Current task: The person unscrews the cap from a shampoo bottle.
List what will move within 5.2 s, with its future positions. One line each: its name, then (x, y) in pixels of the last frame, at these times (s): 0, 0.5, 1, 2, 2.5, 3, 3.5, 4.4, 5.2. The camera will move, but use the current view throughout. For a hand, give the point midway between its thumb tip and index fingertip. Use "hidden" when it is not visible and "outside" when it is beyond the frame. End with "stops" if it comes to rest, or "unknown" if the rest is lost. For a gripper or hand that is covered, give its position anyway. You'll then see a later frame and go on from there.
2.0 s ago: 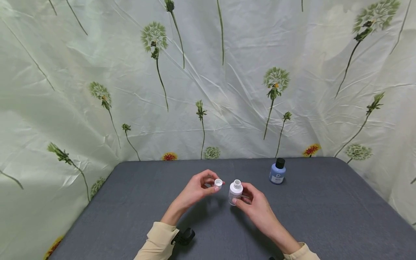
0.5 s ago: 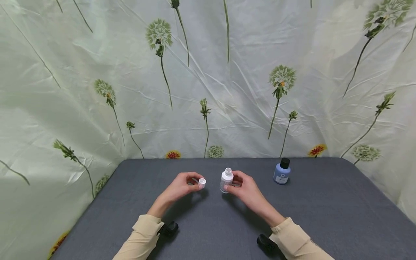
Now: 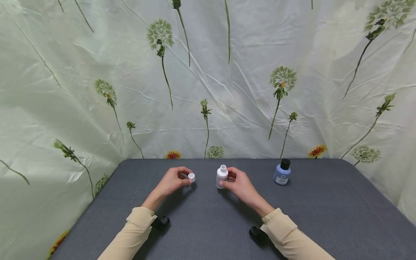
small white bottle: (222, 177) (215, 172) (208, 172) stops
white bottle cap: (192, 177) (187, 176) (184, 177) stops
left hand: (191, 179) (185, 179) (182, 180) (179, 180) (175, 178) (172, 179) (182, 181) (212, 187) (232, 184)
right hand: (218, 178) (212, 173) (206, 174) (204, 175) (207, 174) (215, 176) (220, 178) (241, 187) (260, 193)

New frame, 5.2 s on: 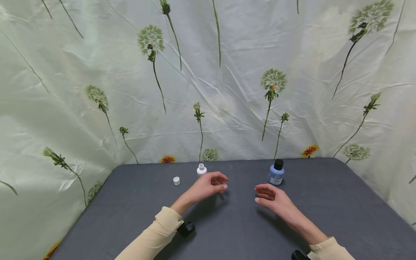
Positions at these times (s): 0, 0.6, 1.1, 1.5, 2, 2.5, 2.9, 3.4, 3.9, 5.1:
left hand: (226, 186) (236, 178) (246, 178) (251, 176) (257, 174) (262, 170) (266, 166) (276, 163) (279, 165) (277, 161)
right hand: (254, 193) (269, 192) (278, 189) (283, 187) (287, 183) (284, 179) (279, 175) (276, 174) stops

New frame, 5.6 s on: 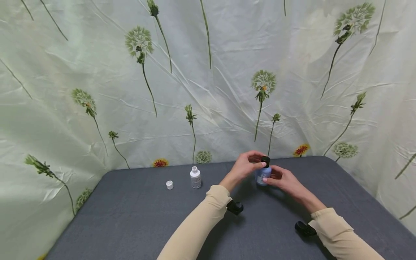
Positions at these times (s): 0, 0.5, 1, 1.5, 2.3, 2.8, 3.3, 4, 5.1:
blue shampoo bottle: (263, 175) (258, 175) (250, 175) (246, 176) (234, 182) (231, 185) (230, 191) (231, 196) (233, 195)
black bottle cap: (265, 161) (259, 160) (251, 160) (246, 162) (235, 167) (230, 171) (229, 176) (229, 181) (229, 181)
left hand: (265, 161) (259, 160) (250, 160) (245, 162) (233, 167) (229, 171) (228, 177) (228, 182) (232, 181)
right hand: (262, 174) (256, 172) (248, 174) (244, 176) (231, 180) (228, 184) (227, 190) stops

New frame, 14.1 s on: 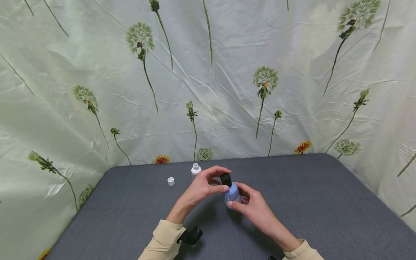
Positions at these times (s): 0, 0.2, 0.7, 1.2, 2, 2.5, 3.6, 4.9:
left hand: (229, 181) (228, 180) (229, 182) (229, 182) (231, 183) (228, 181) (224, 175) (222, 176)

